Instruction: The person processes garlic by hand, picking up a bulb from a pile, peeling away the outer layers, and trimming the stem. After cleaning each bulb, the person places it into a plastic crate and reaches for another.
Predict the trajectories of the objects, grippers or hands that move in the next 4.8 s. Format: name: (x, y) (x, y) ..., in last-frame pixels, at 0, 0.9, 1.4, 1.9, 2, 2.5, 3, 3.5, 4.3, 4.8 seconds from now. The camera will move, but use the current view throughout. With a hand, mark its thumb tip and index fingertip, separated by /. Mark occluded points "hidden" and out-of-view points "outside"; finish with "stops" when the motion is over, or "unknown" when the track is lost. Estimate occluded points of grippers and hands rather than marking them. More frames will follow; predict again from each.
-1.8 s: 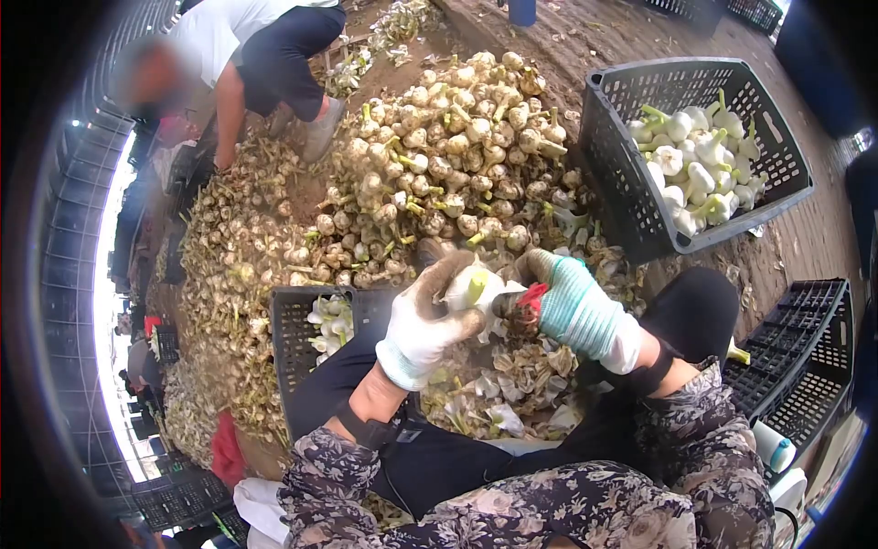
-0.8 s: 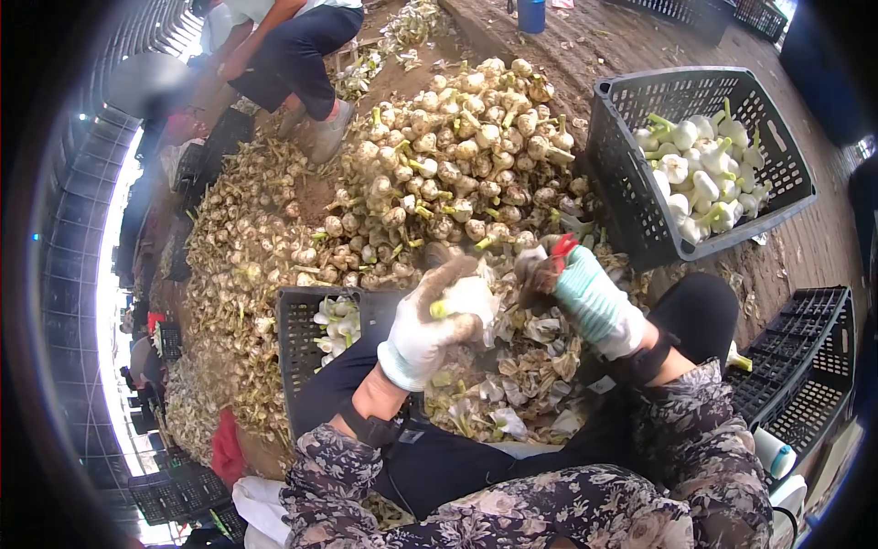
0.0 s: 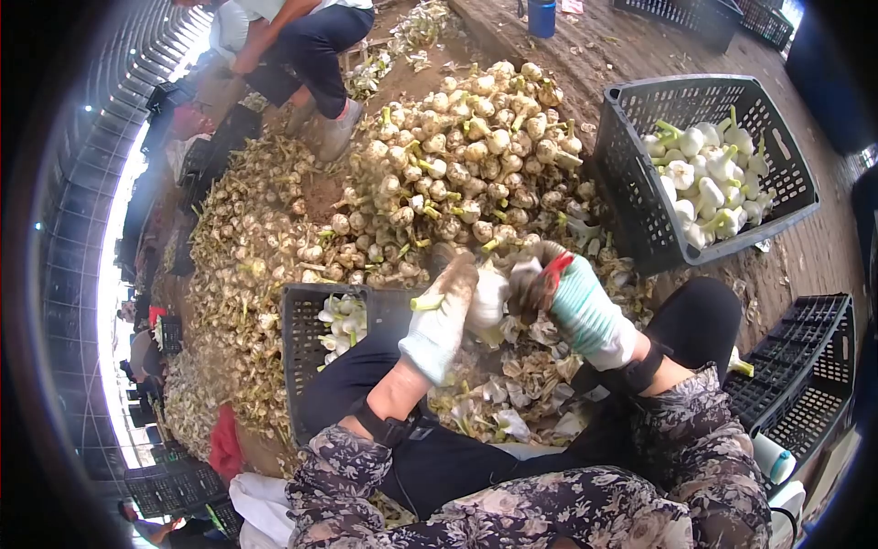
small red-handled knife: (556, 269) (529, 309) (543, 292) (575, 260) (569, 277) (550, 275) (557, 294) (542, 301) (667, 193) (525, 228)
garlic bulb with green stem: (483, 298) (479, 291) (456, 315) (466, 321) (460, 319) (470, 335) (476, 328) (451, 311) (640, 188) hidden
left hand: (466, 278)/(467, 258) (470, 284)/(458, 249) (446, 290)/(448, 240) (454, 299)/(441, 240) (451, 304)/(444, 237) (460, 304)/(456, 243) (475, 311)/(466, 246) (420, 265)/(457, 263) (527, 410)/(541, 363) (498, 338)/(501, 303)
right hand: (514, 279)/(515, 278) (498, 300)/(503, 282) (546, 294)/(538, 271) (555, 284)/(541, 284) (564, 286)/(544, 277) (521, 298)/(517, 305) (511, 308)/(506, 307) (538, 299)/(513, 260) (634, 184)/(611, 177) (518, 238)/(518, 235)

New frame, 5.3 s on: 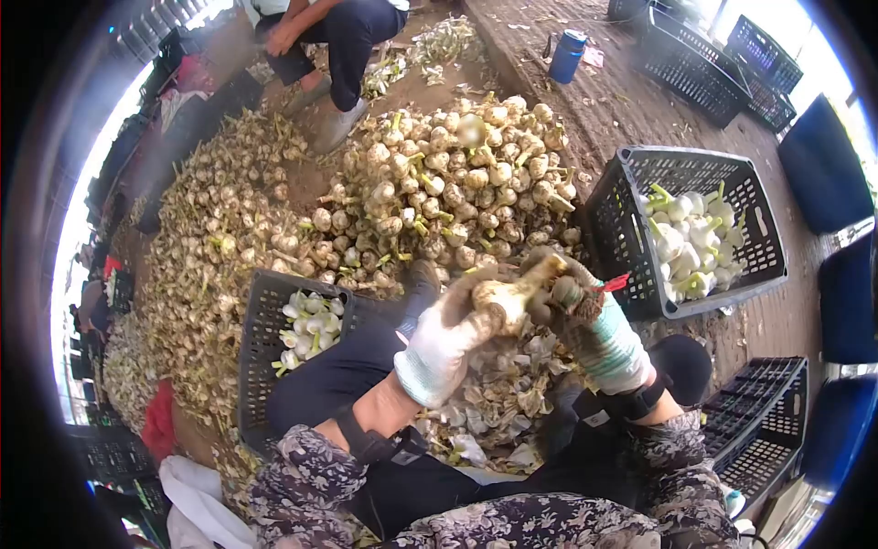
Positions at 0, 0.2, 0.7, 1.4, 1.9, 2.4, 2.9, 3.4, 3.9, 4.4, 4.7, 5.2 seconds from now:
small red-handled knife: (610, 285) (592, 298) (594, 283) (575, 284) (548, 286) (530, 308) (578, 310) (575, 307) (587, 300) (579, 295) (515, 330) (544, 319)
garlic bulb with green stem: (501, 305) (500, 303) (501, 302) (493, 300) (489, 302) (474, 298) (486, 300) (482, 302) (498, 312) (492, 312) (451, 325) (480, 343)
left hand: (495, 316)/(502, 278) (504, 330)/(485, 269) (512, 334)/(493, 263) (504, 327)/(478, 258) (497, 328)/(476, 261) (478, 307)/(460, 268) (505, 320)/(484, 267) (488, 327)/(485, 276) (504, 339)/(492, 277) (482, 323)/(494, 282) (447, 293)/(460, 268) (466, 303)/(477, 265)
right hand: (568, 281)/(543, 268) (546, 283)/(530, 282) (531, 288)/(522, 296) (530, 287)/(512, 292) (514, 309)/(506, 299) (513, 306)/(499, 290) (544, 311)/(533, 316) (524, 322)/(514, 298) (536, 306)/(529, 314) (528, 304)/(517, 312) (515, 332)/(502, 319) (509, 319)/(494, 323)

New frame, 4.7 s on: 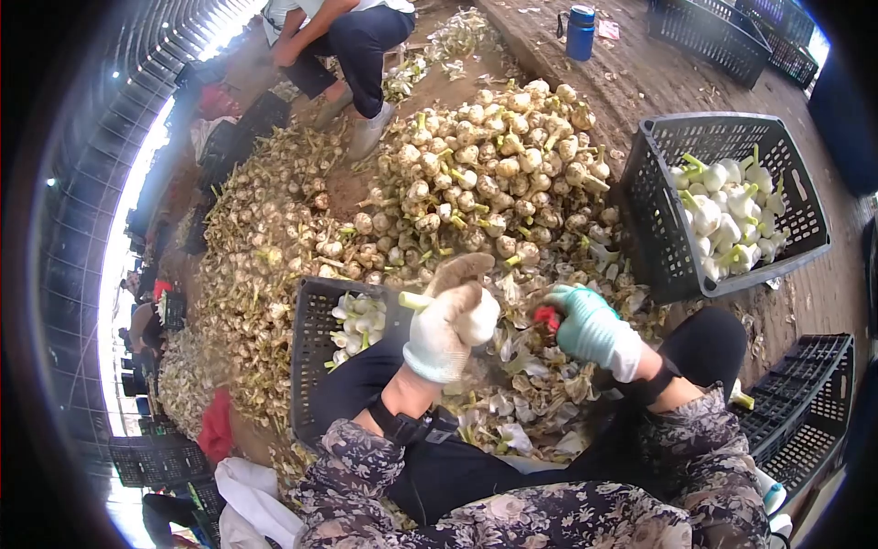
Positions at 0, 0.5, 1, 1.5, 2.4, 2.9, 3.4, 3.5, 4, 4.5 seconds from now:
small red-handled knife: (546, 317) (566, 305) (570, 289) (571, 334) (558, 295) (537, 307) (551, 293) (568, 291) (524, 393) (541, 373)
garlic bulb with green stem: (476, 316) (499, 332) (493, 328) (472, 323) (490, 314) (485, 315) (476, 322) (473, 316) (462, 312) (463, 299)
left hand: (468, 285)/(482, 260) (477, 294)/(497, 255) (471, 279)/(489, 253) (452, 275)/(481, 247) (465, 277)/(488, 256) (464, 281)/(477, 255) (460, 291)/(474, 259) (453, 278)/(473, 256) (438, 268)/(471, 261) (427, 260)/(461, 264)
right hand: (546, 319)/(533, 307) (527, 307)/(517, 312) (535, 304)/(530, 296) (526, 347)/(516, 342) (517, 298)/(504, 299) (517, 316)/(516, 315) (521, 310)/(505, 312) (518, 310)/(514, 296) (515, 384)/(508, 369) (507, 357)/(494, 338)

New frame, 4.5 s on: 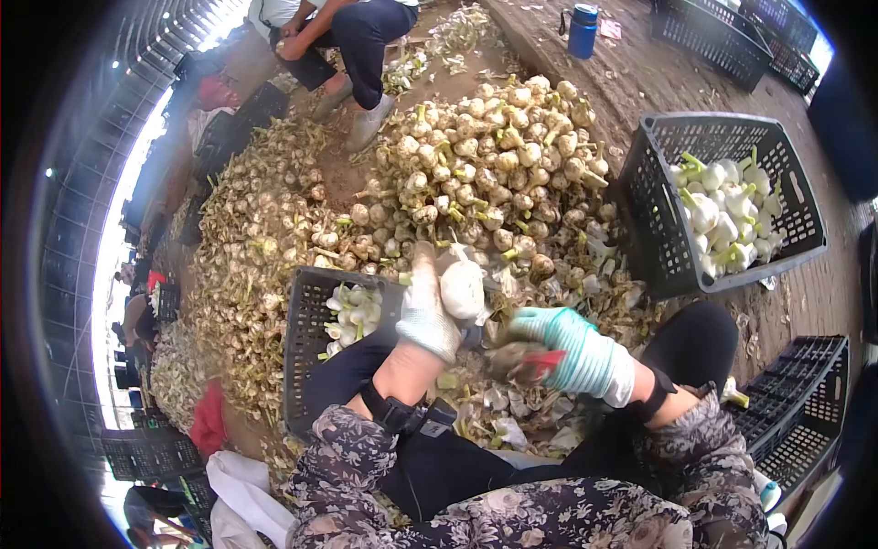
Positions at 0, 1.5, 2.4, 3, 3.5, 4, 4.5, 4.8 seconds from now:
small red-handled knife: (542, 362) hidden (578, 263) (574, 259) (576, 256) (574, 260) (585, 230) (560, 236)
garlic bulb with green stem: hidden hidden (483, 264) (492, 264) (499, 267) (496, 269) (501, 266) (505, 276)
left hand: (426, 247)/(461, 253) (424, 244)/(422, 228) (475, 289)/(480, 225) (520, 295)/(477, 236) (519, 298)/(484, 239) (516, 299)/(482, 240) (514, 295)/(487, 233) (515, 298)/(500, 243)
right hand: (508, 346)/(495, 327) (519, 269)/(524, 262) (527, 261)/(521, 232) (531, 261)/(523, 251) (530, 257)/(526, 259) (528, 261)/(519, 252) (541, 260)/(522, 265) (531, 269)/(519, 257)

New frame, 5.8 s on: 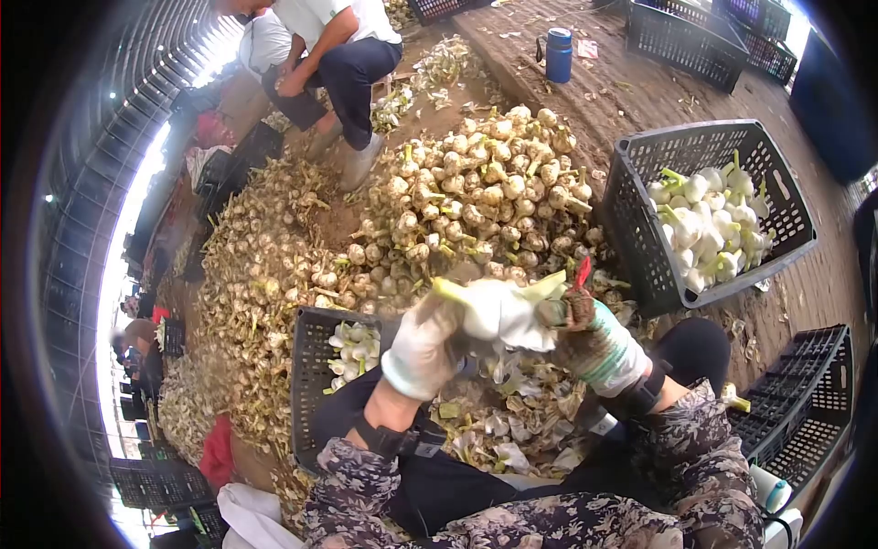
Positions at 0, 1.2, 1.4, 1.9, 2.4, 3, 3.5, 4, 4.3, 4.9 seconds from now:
small red-handled knife: (582, 276) (530, 335) (570, 288) (534, 327) (542, 320) (525, 335) (530, 312) (492, 371) (531, 345) (489, 368)
garlic bulb with green stem: (487, 307) (495, 334) (487, 325) (469, 333) (463, 342) (459, 336) (456, 346) (457, 345) (460, 331) (472, 330)
left hand: (457, 317)/(484, 286) (509, 357)/(488, 291) (498, 349)/(471, 285) (460, 318)/(474, 284) (437, 303)/(452, 283) (420, 309)/(443, 288) (413, 290)/(443, 269) (430, 293)/(470, 290) (401, 292)/(443, 282) (416, 288)/(463, 286)
right hand: (556, 293)/(527, 289) (530, 317)/(533, 310) (526, 309)/(520, 296) (501, 332)/(498, 315) (515, 333)/(502, 283) (493, 341)/(482, 289) (487, 331)/(475, 316) (484, 365)/(467, 333) (490, 360)/(481, 316) (480, 359)/(465, 325)

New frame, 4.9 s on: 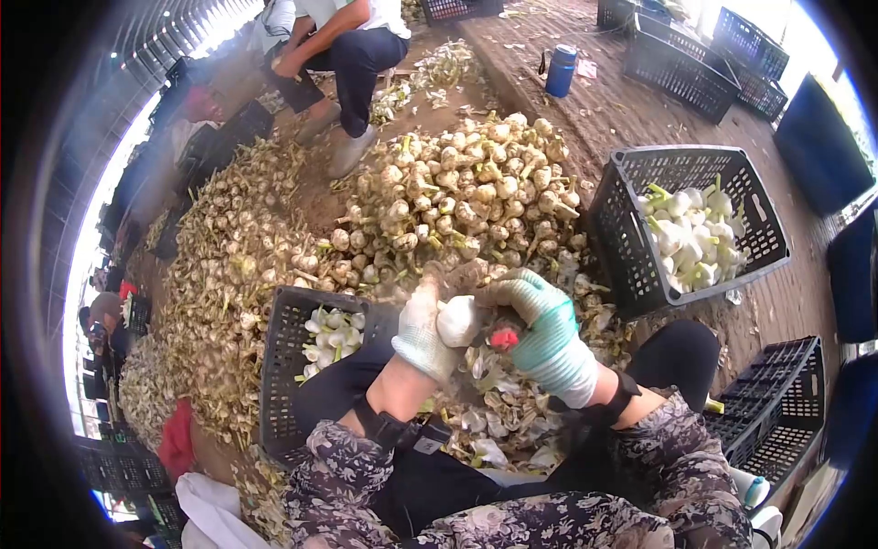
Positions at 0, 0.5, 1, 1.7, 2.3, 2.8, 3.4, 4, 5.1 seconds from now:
small red-handled knife: (503, 338) (504, 330) (487, 441) (617, 288) (490, 407) (511, 379) (550, 323) (564, 283) (598, 255)
garlic bulb with green stem: (460, 320) (463, 312) (453, 306) (472, 307) (410, 285) (309, 336) stops
garlic bulb with green stem: hidden hidden hidden hidden hidden hidden (501, 307) (500, 284) (507, 285)
left hand: (427, 260)/(474, 262) (426, 268)/(470, 270) (398, 265)/(444, 252) (478, 262)/(505, 254) (411, 251)/(420, 251) (442, 266)/(417, 235) (471, 276)/(505, 277) (519, 315)/(488, 253) (490, 284)/(493, 259)
right hand: (493, 330)/(484, 292) (479, 329)/(481, 286) (478, 406)/(452, 389) (567, 292)/(555, 287) (496, 406)/(492, 393) (581, 289)/(589, 286) (540, 309)/(517, 281) (524, 271)/(518, 266) (565, 297)/(557, 284)

